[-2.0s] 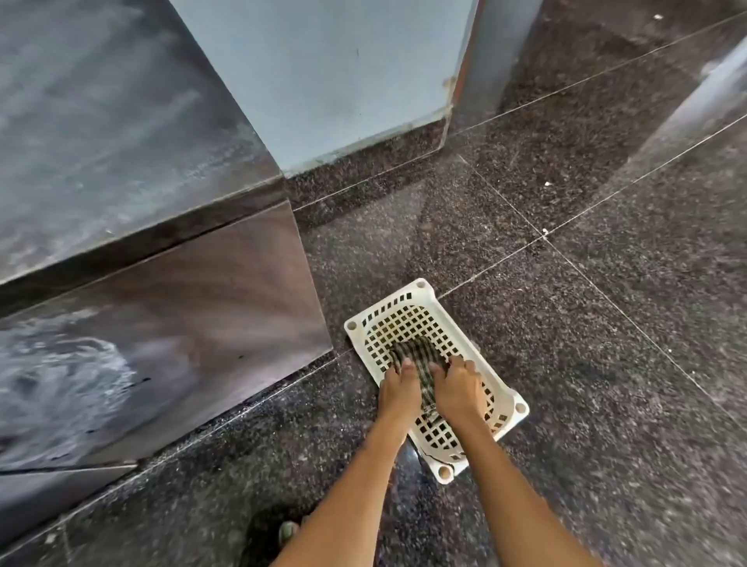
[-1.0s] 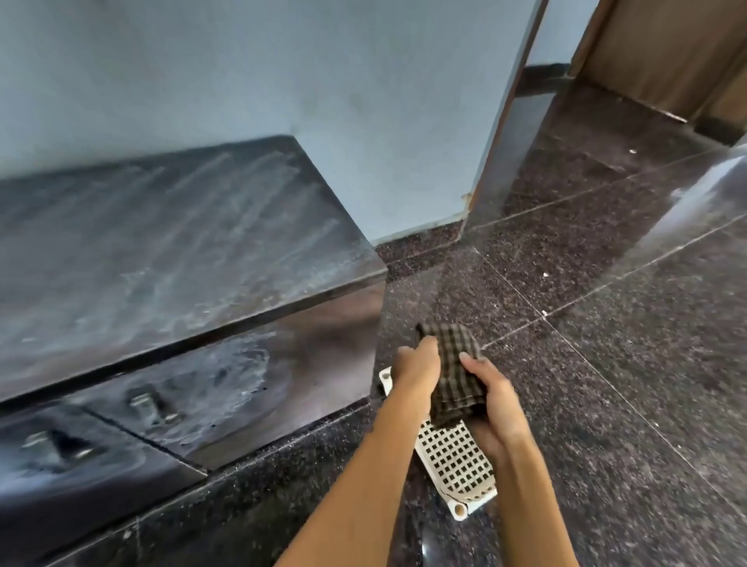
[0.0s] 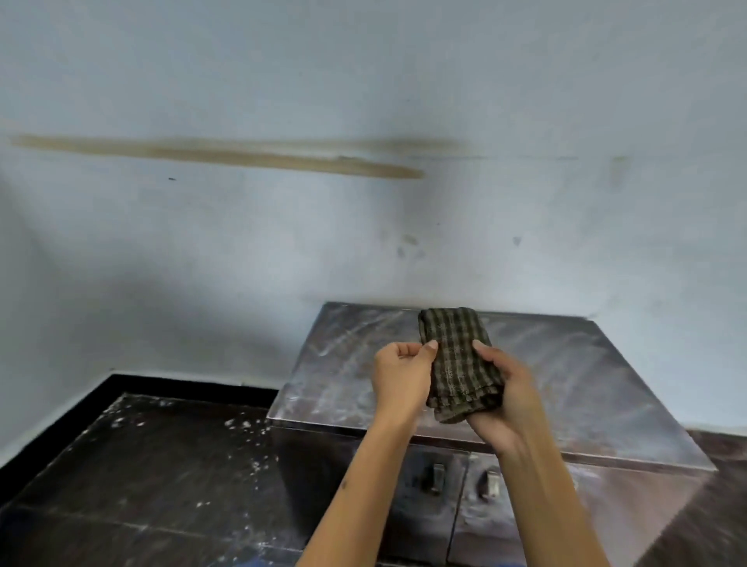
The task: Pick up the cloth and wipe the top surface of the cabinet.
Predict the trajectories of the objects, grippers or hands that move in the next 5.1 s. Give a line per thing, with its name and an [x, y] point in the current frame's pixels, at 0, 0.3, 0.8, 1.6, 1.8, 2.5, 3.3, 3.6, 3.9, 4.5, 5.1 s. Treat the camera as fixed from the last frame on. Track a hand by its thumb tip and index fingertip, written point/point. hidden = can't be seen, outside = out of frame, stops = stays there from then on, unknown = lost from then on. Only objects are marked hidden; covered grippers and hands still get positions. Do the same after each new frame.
dark green checkered cloth: [460, 362] [389, 361] [355, 324] [337, 310] [340, 310] [340, 304] [331, 305] [329, 305] [326, 304] [323, 310] [325, 311]
left hand: [433, 340]/[431, 352] [366, 344]/[375, 356] [288, 331]/[287, 340] [287, 346]/[303, 356] [293, 344]/[301, 352] [294, 349]/[295, 348] [294, 346]/[300, 350] [294, 339]/[306, 353] [293, 341]/[303, 352] stops
right hand: [468, 347]/[445, 341] [395, 345]/[374, 341] [364, 322]/[360, 305] [336, 326]/[328, 311] [342, 321]/[336, 311] [343, 311]/[340, 309] [327, 317]/[333, 312] [325, 315]/[331, 311] [317, 316]/[325, 313] [312, 324]/[320, 321] [314, 323]/[318, 320]

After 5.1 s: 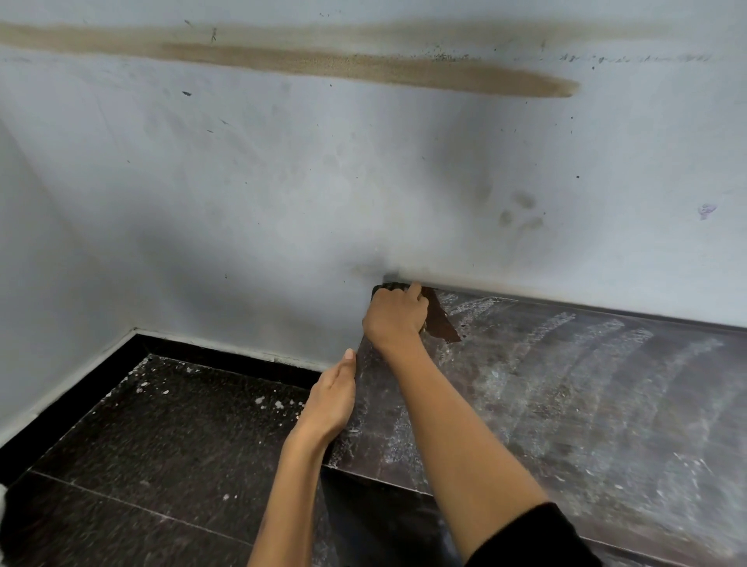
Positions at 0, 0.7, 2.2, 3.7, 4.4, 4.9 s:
dark green checkered cloth: [393, 293] [394, 294] [366, 363] [357, 396] [342, 449] [350, 429]
left hand: [352, 344]/[362, 350] [341, 343]/[364, 352] [321, 351]/[368, 371] [297, 360]/[349, 384] [296, 357]/[335, 383] [304, 356]/[337, 385]
right hand: [378, 311]/[383, 305] [381, 308]/[388, 302] [344, 380]/[358, 371] [331, 415]/[350, 390] [305, 477]/[331, 428] [307, 457]/[339, 419]

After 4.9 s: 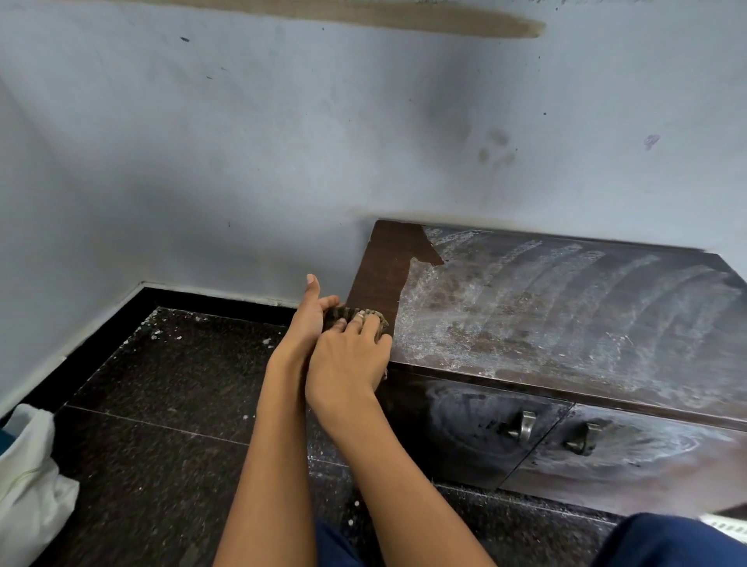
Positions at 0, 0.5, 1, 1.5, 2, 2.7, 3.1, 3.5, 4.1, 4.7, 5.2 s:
dark green checkered cloth: [356, 323] [378, 335] [397, 337] [404, 337] [405, 334] [408, 306] [407, 310] [406, 303] [405, 297] [407, 287] [407, 284]
left hand: [315, 271]/[341, 302] [334, 273]/[359, 299] [350, 263]/[359, 298] [361, 279]/[358, 290] [365, 279]/[363, 287] [370, 281]/[364, 288] [374, 278]/[366, 286] [376, 277]/[366, 288] [376, 276]/[373, 285] [377, 282]/[375, 286] [371, 310]/[360, 275]
right hand: [324, 340]/[346, 318] [358, 353]/[370, 319] [376, 355]/[390, 319] [380, 355]/[392, 320] [379, 351]/[394, 322] [377, 314]/[401, 293] [382, 325]/[398, 295] [389, 320]/[398, 291] [390, 309]/[401, 289] [388, 304]/[401, 274] [382, 296]/[396, 288]

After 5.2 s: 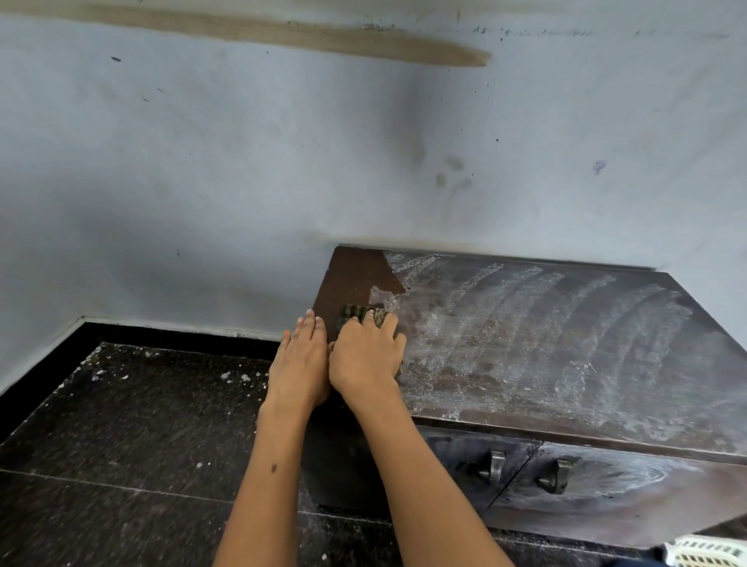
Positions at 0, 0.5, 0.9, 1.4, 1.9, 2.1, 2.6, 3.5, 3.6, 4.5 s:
dark green checkered cloth: [365, 317] [370, 303] [376, 292] [377, 284] [376, 271] [378, 287] [365, 256] [377, 249] [399, 246] [377, 247]
left hand: [327, 347]/[315, 308] [332, 344]/[324, 304] [334, 327]/[331, 311] [337, 325]/[331, 310] [342, 325]/[332, 308] [342, 331]/[333, 304] [346, 325]/[332, 301] [355, 318]/[343, 302] stops
right hand: [338, 332]/[354, 321] [341, 320]/[360, 308] [345, 314]/[361, 302] [347, 301]/[361, 298] [349, 286]/[367, 270] [349, 305]/[366, 288] [348, 274]/[357, 257] [372, 261]/[373, 255] [384, 264]/[391, 254] [378, 261]/[378, 258]

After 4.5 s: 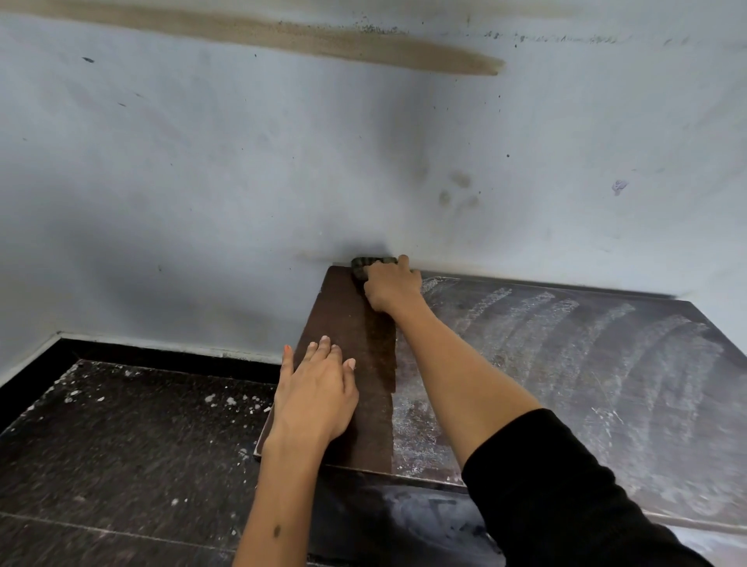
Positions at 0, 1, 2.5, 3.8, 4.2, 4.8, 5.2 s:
dark green checkered cloth: [375, 269] [407, 275] [418, 299] [409, 335] [410, 340] [408, 358] [412, 396]
left hand: [347, 353]/[337, 332] [346, 354]/[336, 334] [350, 361]/[335, 334] [347, 372]/[337, 341] [350, 397]/[337, 360] [337, 407]/[322, 370] [349, 404]/[333, 368]
right hand: [375, 284]/[375, 280] [407, 292]/[406, 287] [401, 307]/[404, 312] [394, 348]/[394, 340] [386, 351]/[391, 348] [387, 371]/[387, 365] [390, 408]/[390, 390]

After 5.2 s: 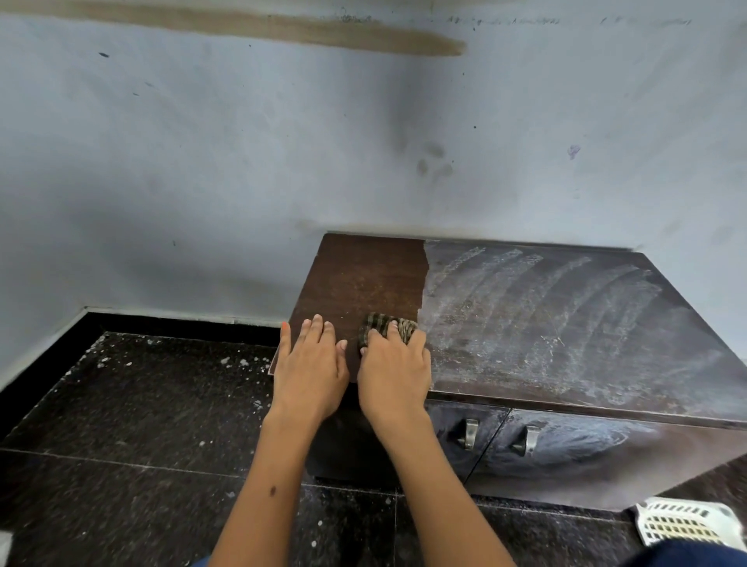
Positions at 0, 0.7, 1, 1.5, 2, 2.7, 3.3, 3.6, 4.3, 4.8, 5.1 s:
dark green checkered cloth: [391, 329] [389, 331] [389, 353] [404, 341] [403, 349] [440, 356] [438, 349] [433, 315] [432, 306] [431, 291] [437, 320]
left hand: [340, 334]/[328, 311] [348, 337]/[337, 315] [343, 332]/[330, 312] [350, 332]/[338, 312] [360, 331]/[348, 311] [385, 334]/[374, 312] [394, 332]/[381, 308] [395, 333]/[384, 310] [393, 331]/[382, 308] [393, 329]/[383, 307] [395, 324]/[385, 303]
right hand: [373, 337]/[374, 326] [371, 338]/[373, 331] [371, 371]/[375, 345] [392, 350]/[388, 334] [388, 383]/[389, 365] [420, 413]/[424, 384] [422, 376]/[425, 361] [410, 326]/[418, 306] [416, 317]/[416, 302] [419, 300]/[416, 292] [424, 329]/[424, 313]

